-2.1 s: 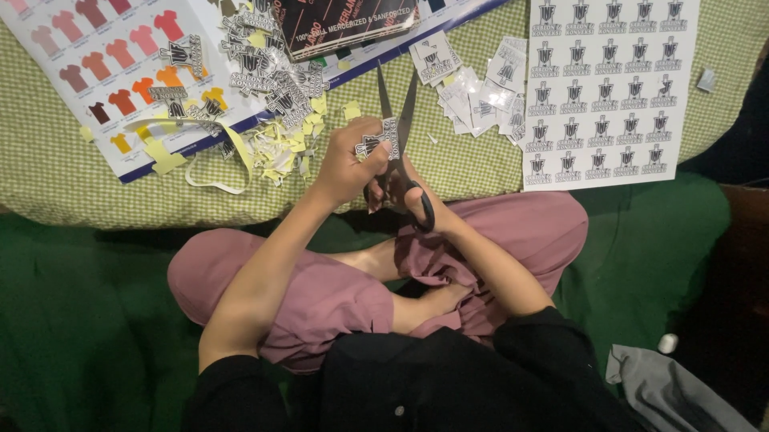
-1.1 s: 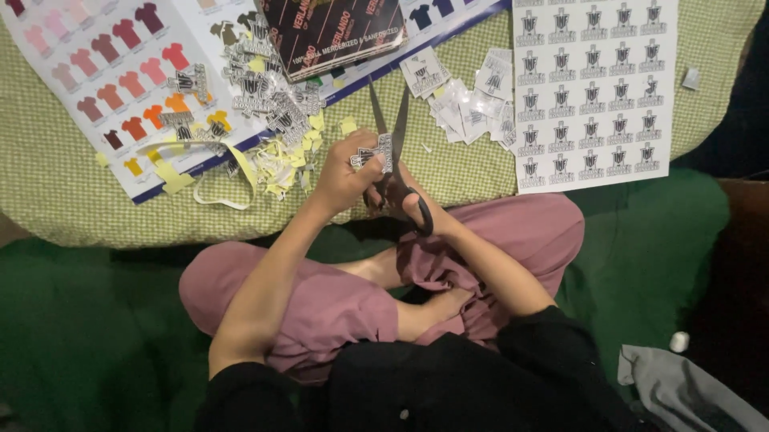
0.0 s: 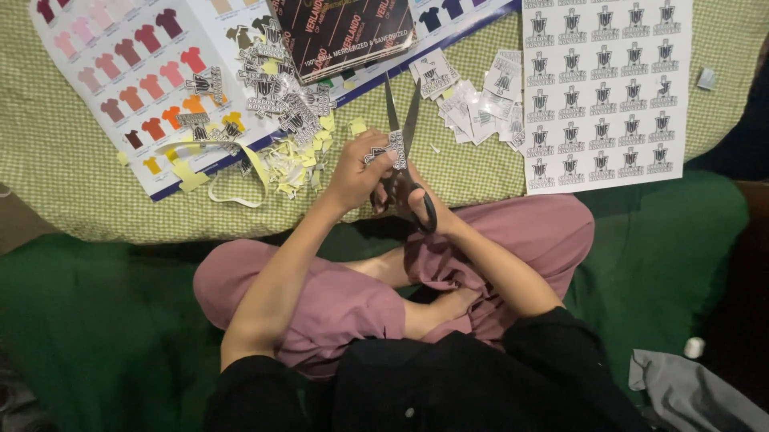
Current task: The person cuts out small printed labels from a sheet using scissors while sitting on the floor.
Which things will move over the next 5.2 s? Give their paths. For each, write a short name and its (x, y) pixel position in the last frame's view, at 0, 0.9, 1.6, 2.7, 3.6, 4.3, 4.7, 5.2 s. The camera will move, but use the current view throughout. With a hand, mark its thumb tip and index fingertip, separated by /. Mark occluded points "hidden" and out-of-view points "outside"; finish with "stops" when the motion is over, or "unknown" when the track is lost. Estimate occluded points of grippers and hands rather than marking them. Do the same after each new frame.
black-handled scissors: (402, 169) (399, 169) (401, 167) (403, 166) (399, 165) (445, 126) (451, 117) (422, 145)
small black-and-white printed label: (387, 152) (378, 151) (386, 148) (390, 149) (376, 138) (398, 153) (401, 147) (371, 125)
left hand: (393, 146)/(392, 158) (385, 149)/(375, 171) (387, 137)/(386, 151) (392, 140)/(388, 151) (374, 131)/(365, 151) (405, 153)/(389, 160) (411, 156)/(401, 169) (374, 129)/(388, 144)
right hand: (418, 194)/(379, 156) (420, 203)/(374, 170) (412, 196)/(381, 144) (418, 194)/(393, 142) (413, 196)/(379, 172) (407, 162)/(425, 136) (416, 144)/(434, 124) (415, 185)/(401, 149)

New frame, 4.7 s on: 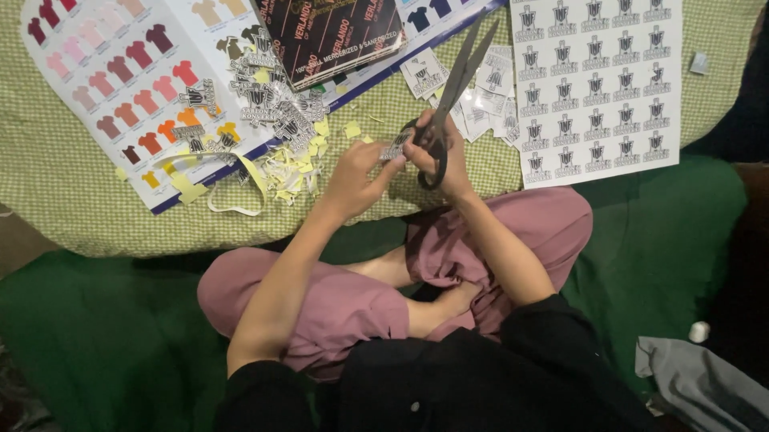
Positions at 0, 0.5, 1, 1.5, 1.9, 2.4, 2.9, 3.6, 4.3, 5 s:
black-handled scissors: (440, 116) (412, 145) (389, 163) stops
small black-and-white printed label: (392, 149) (359, 129) (357, 130) (364, 135) (368, 137) (372, 139) (373, 143) (370, 142) (370, 138) (370, 149)
left hand: (400, 157)/(392, 170) (361, 133)/(378, 146) (364, 136)/(378, 150) (371, 143)/(381, 162) (375, 141)/(381, 157) (377, 144)/(380, 162) (380, 147)/(375, 170) (377, 145)/(379, 164) (369, 143)/(379, 160) (378, 148)/(382, 158)
right hand: (407, 145)/(424, 124) (406, 186)/(391, 151) (374, 208)/(375, 147) (380, 206)/(379, 145) (383, 209)/(383, 146) (385, 207)/(386, 147) (398, 201)/(388, 147) (399, 203)/(381, 153) (399, 205)/(369, 171) (407, 203)/(384, 154)

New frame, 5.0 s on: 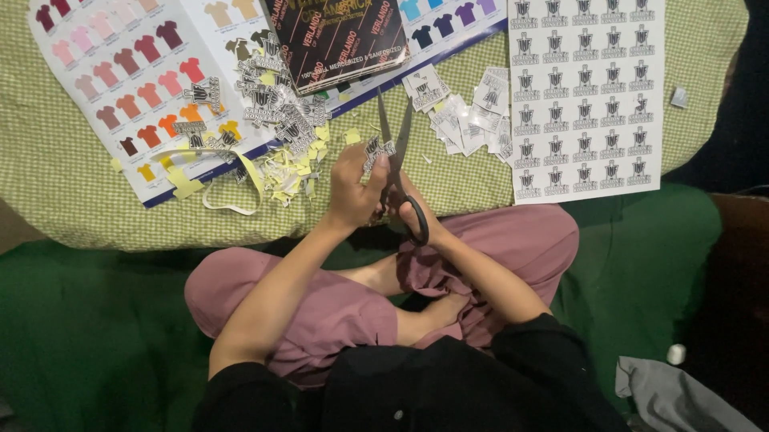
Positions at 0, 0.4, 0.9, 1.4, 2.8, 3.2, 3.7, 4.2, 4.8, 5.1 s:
left hand: (384, 153)/(386, 164) (377, 153)/(383, 173) (374, 153)/(382, 163) (368, 151)/(374, 161) (369, 148)/(371, 167) (370, 147)/(369, 165) (382, 159)/(379, 162) (381, 164)/(381, 172) (381, 159)/(384, 156) (383, 158)/(384, 169)
right hand: (406, 209)/(384, 161) (398, 214)/(377, 161) (400, 213)/(372, 167) (407, 219)/(365, 193) (405, 219)/(370, 200) (403, 218)/(371, 201) (406, 219)/(370, 183) (406, 220)/(362, 181) (408, 223)/(365, 180) (409, 216)/(362, 190)

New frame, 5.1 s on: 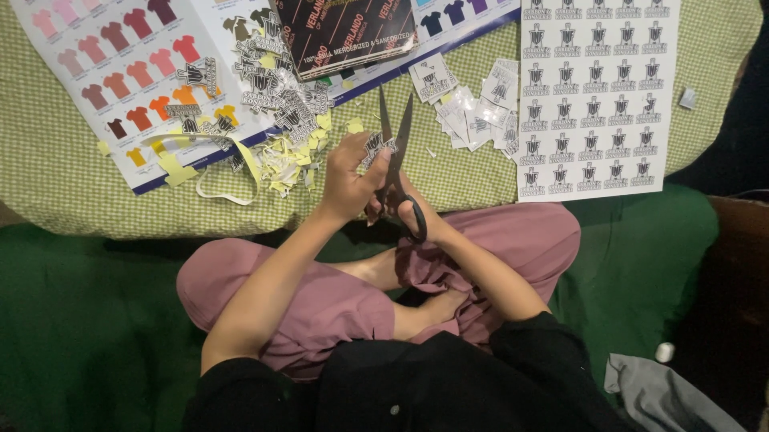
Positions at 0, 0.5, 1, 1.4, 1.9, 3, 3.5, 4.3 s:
small black-and-white printed label: (379, 148) (378, 149) (383, 153) (381, 153) (375, 143) (370, 134) (374, 135) (376, 138)
left hand: (388, 148)/(387, 160) (390, 148)/(387, 165) (394, 148)/(393, 159) (393, 147)/(387, 167) (377, 142)/(380, 161) (363, 133)/(367, 159) (362, 134)/(362, 160) (363, 135)/(357, 161)
right hand: (412, 210)/(364, 181) (415, 211)/(370, 167) (415, 209)/(375, 159) (414, 205)/(379, 157) (422, 207)/(375, 188) (414, 210)/(373, 194) (406, 218)/(368, 199) (403, 219)/(370, 205)

